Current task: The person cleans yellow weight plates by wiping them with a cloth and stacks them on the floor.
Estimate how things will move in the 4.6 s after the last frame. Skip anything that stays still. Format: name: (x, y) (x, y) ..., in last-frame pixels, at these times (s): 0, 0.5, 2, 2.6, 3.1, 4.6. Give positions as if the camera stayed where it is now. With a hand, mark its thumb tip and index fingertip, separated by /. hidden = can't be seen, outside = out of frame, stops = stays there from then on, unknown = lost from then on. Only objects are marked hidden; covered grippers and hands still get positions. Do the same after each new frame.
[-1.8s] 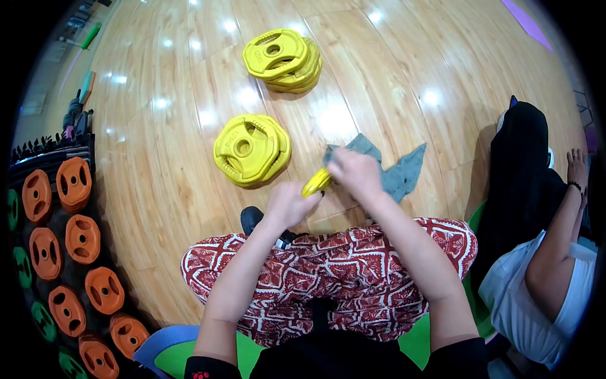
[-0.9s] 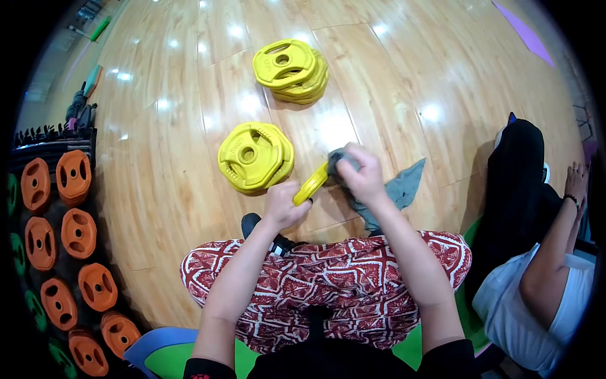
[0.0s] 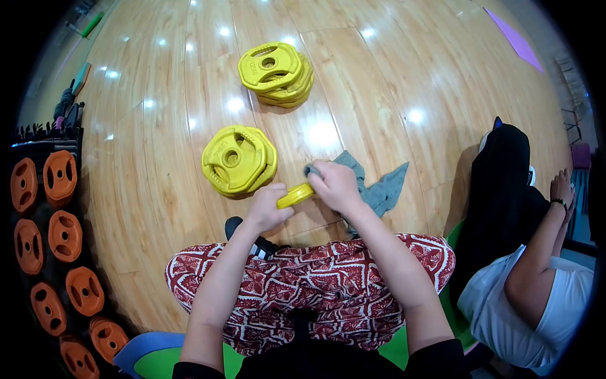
yellow weight plate: (297, 195) (308, 202) (283, 184) (278, 185) (283, 183) (284, 181)
gray-green cloth: (373, 189) (350, 184) (341, 193) (357, 185) (357, 187) (308, 199)
left hand: (291, 210)/(284, 202) (294, 217)/(292, 206) (267, 193)/(269, 159) (262, 192)/(265, 162) (275, 196)/(278, 162) (277, 201)/(283, 159)
right hand: (311, 176)/(316, 175) (361, 138)/(358, 145) (336, 144)/(336, 143) (307, 184)/(302, 169) (306, 190)/(298, 169) (306, 178)/(287, 169)

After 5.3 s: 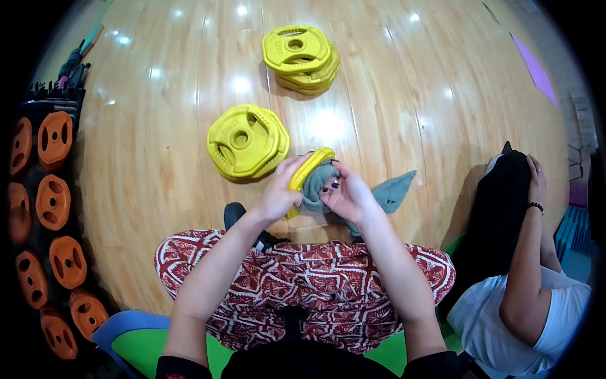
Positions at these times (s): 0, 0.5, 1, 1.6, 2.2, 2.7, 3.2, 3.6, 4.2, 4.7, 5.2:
yellow weight plate: (307, 171) (305, 175) (302, 174) (293, 177) (298, 173) (290, 177) (295, 178) (291, 177) (297, 178) stops
gray-green cloth: (324, 189) (354, 200) (362, 199) (360, 199) (353, 198) (358, 198) (342, 202) (362, 199) (360, 201) (349, 201) (363, 200)
left hand: (296, 202)/(308, 156) (289, 199)/(303, 153) (285, 198)/(303, 158) (281, 191)/(292, 153) (284, 197)/(301, 154) (277, 186)/(287, 152) (280, 187)/(292, 154) (276, 182)/(285, 152) (281, 187)/(293, 155) stops
right hand: (335, 164)/(327, 167) (302, 193)/(294, 194) (306, 198)/(306, 196) (308, 186)/(304, 166) (300, 195)/(285, 183) (316, 187)/(310, 174) (343, 189)/(340, 189) (311, 193)/(306, 180) (303, 200)/(297, 187) (301, 200)/(290, 191) (313, 196)/(308, 181)

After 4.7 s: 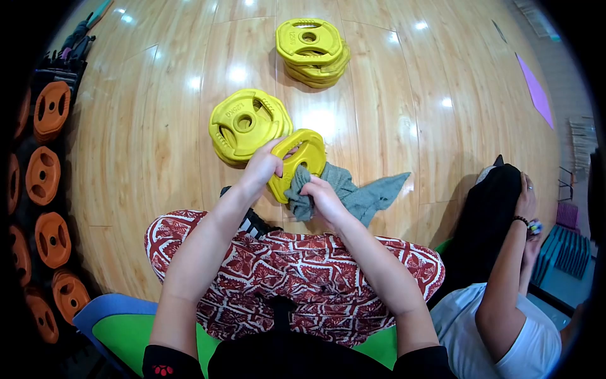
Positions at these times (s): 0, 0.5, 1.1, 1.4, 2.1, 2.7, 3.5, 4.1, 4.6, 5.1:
yellow weight plate: (296, 164) (299, 165) (306, 162) (318, 153) (301, 154) (303, 156) (316, 146) (308, 148) (306, 149) (302, 146)
gray-green cloth: (348, 193) (362, 193) (356, 193) (326, 185) (346, 190) (353, 191) (322, 184) (322, 184) (358, 195) (360, 193)
left hand: (279, 172)/(294, 141) (281, 171)/(294, 140) (297, 173)/(306, 138) (304, 188)/(293, 178) (296, 151)/(282, 155) (295, 160)/(280, 160) (300, 177)/(292, 169) (302, 184)/(289, 177) (296, 151)/(288, 150) (293, 156)/(285, 150)
right hand: (301, 188)/(290, 178) (313, 186)/(309, 170) (317, 178)/(301, 171) (333, 166)/(315, 156) (306, 184)/(295, 174) (315, 180)/(302, 167) (323, 176)/(312, 159) (322, 173)/(308, 158) (315, 177)/(307, 173) (326, 157)/(327, 150)

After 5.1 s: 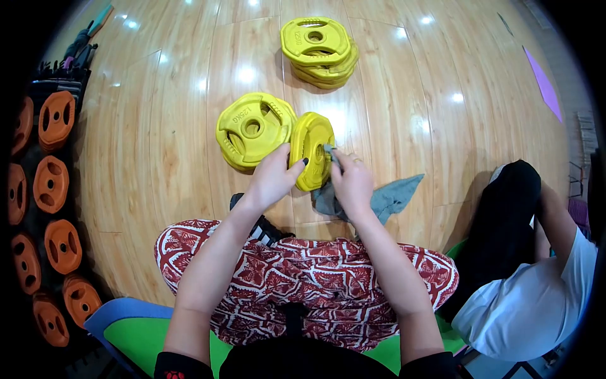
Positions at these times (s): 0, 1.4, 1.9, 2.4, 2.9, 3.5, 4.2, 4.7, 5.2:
yellow weight plate: (312, 151) (320, 159) (325, 159) (317, 154) (268, 117) (249, 119) stops
yellow weight plate: (315, 40) (315, 40) (315, 40) (315, 40) (315, 40) (315, 40) (315, 39) (329, 91) (316, 194)
gray-green cloth: (373, 199) (332, 199) (331, 203) (354, 199) (356, 195) (355, 190) (357, 158) (390, 180) (384, 206)
left hand: (303, 162)/(295, 155) (300, 170)/(294, 160) (304, 174)/(299, 161) (300, 164)/(296, 160) (243, 129)/(249, 125) (227, 131)/(217, 138) (303, 45)/(295, 44) (324, 93)/(302, 79) (316, 209)/(311, 189)
right hand: (337, 162)/(338, 154) (332, 184)/(315, 170) (328, 180)/(315, 175) (360, 178)/(346, 173) (363, 168)/(357, 169) (363, 155)/(350, 142) (372, 138)/(364, 118) (441, 141)/(435, 122) (336, 217)/(329, 186)

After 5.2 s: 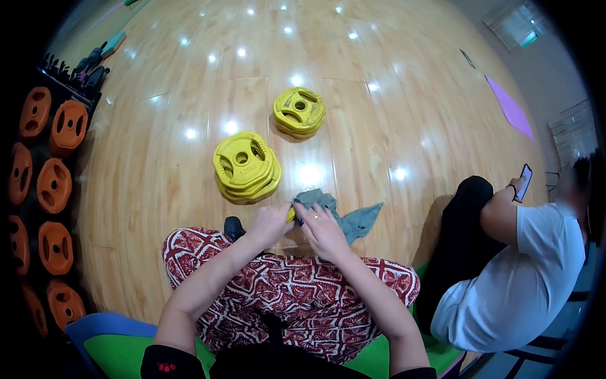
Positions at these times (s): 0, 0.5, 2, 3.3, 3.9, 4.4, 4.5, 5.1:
yellow weight plate: (292, 214) (292, 217) (296, 209) (296, 205) (302, 203) (293, 206) (298, 202) (309, 195)
gray-green cloth: (341, 216) (337, 212) (338, 210) (340, 204) (322, 209) (334, 201) (343, 204) (326, 209)
left hand: (292, 225)/(288, 209) (297, 225)/(290, 213) (298, 220)/(295, 212) (299, 215)/(296, 205) (297, 216)/(295, 209) (301, 208)/(298, 203) (302, 207)/(300, 193) (299, 209)/(298, 195)
right hand: (306, 226)/(300, 203) (305, 226)/(298, 205) (310, 207)/(303, 190) (308, 202)/(305, 188) (324, 193)/(319, 184) (303, 209)/(296, 192) (312, 201)/(308, 185) (337, 185)/(329, 179)

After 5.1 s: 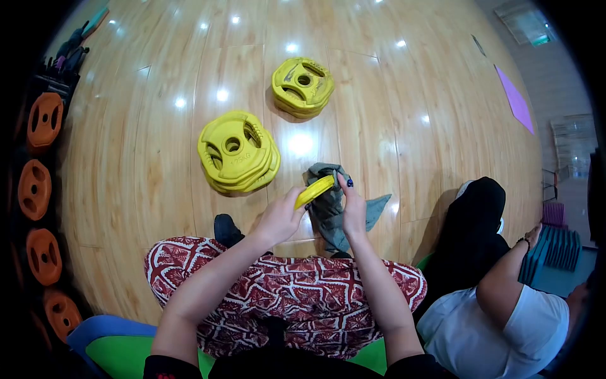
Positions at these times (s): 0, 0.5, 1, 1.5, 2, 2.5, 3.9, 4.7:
yellow weight plate: (313, 191) (313, 192) (313, 199) (309, 196) (305, 193) (295, 191) (306, 197) (301, 197)
gray-green cloth: (333, 208) (335, 211) (334, 211) (333, 211) (328, 209) (341, 203) (356, 202) (359, 198)
left hand: (302, 209)/(301, 192) (305, 208)/(302, 191) (309, 214)/(308, 198) (306, 211)/(307, 196) (301, 210)/(304, 191) (280, 195)/(272, 199) (284, 204)/(280, 202) (292, 212)/(292, 205)
right hand: (348, 183)/(337, 173) (344, 182)/(334, 172) (340, 185)/(328, 176) (338, 186)/(326, 174) (332, 187)/(325, 172) (351, 188)/(358, 163) (405, 178)/(413, 160) (303, 204)/(306, 191)

